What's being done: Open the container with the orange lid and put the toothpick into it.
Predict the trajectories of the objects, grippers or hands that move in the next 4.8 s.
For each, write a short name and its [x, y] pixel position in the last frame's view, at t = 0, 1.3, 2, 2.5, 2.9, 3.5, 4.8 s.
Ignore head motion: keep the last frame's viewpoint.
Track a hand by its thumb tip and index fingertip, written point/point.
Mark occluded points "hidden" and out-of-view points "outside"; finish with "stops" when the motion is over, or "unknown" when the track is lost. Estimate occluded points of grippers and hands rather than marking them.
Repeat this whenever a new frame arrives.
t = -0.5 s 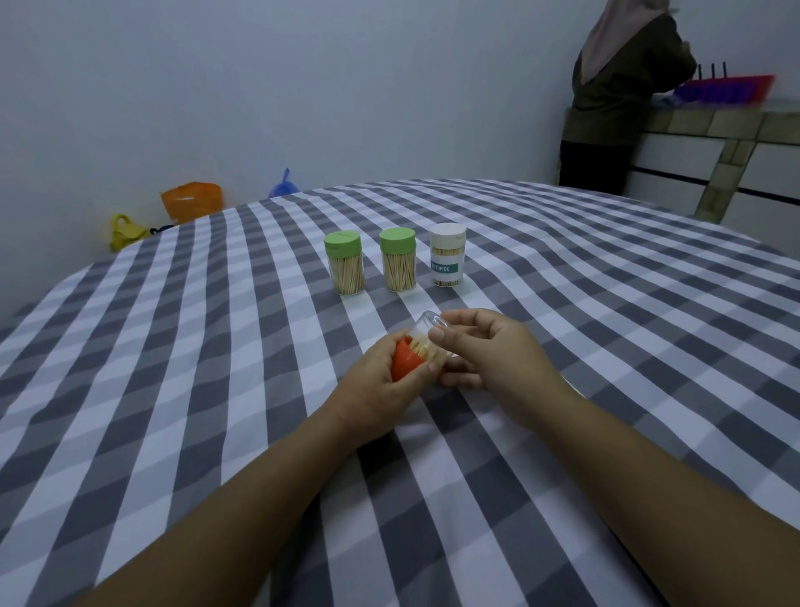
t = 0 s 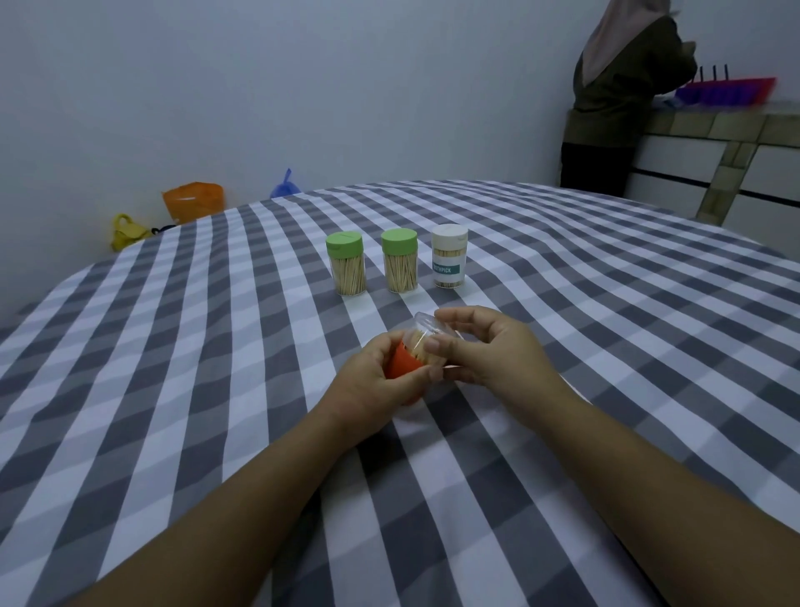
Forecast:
orange toothpick container: [408, 357] [418, 370] [418, 373] [437, 338] [482, 275] [481, 257] [458, 259]
clear plastic lid: [430, 332] [423, 336] [418, 340] [441, 311] [486, 250] [482, 236] [456, 235]
left hand: [442, 363]/[424, 327] [446, 381]/[423, 334] [432, 385]/[429, 340] [452, 354]/[443, 303] [443, 272]/[429, 236] [405, 267]/[397, 231] [383, 271]/[334, 231]
right hand: [424, 342]/[432, 312] [411, 361]/[404, 320] [406, 364]/[402, 323] [427, 341]/[430, 295] [471, 264]/[483, 233] [468, 255]/[482, 224] [448, 271]/[473, 237]

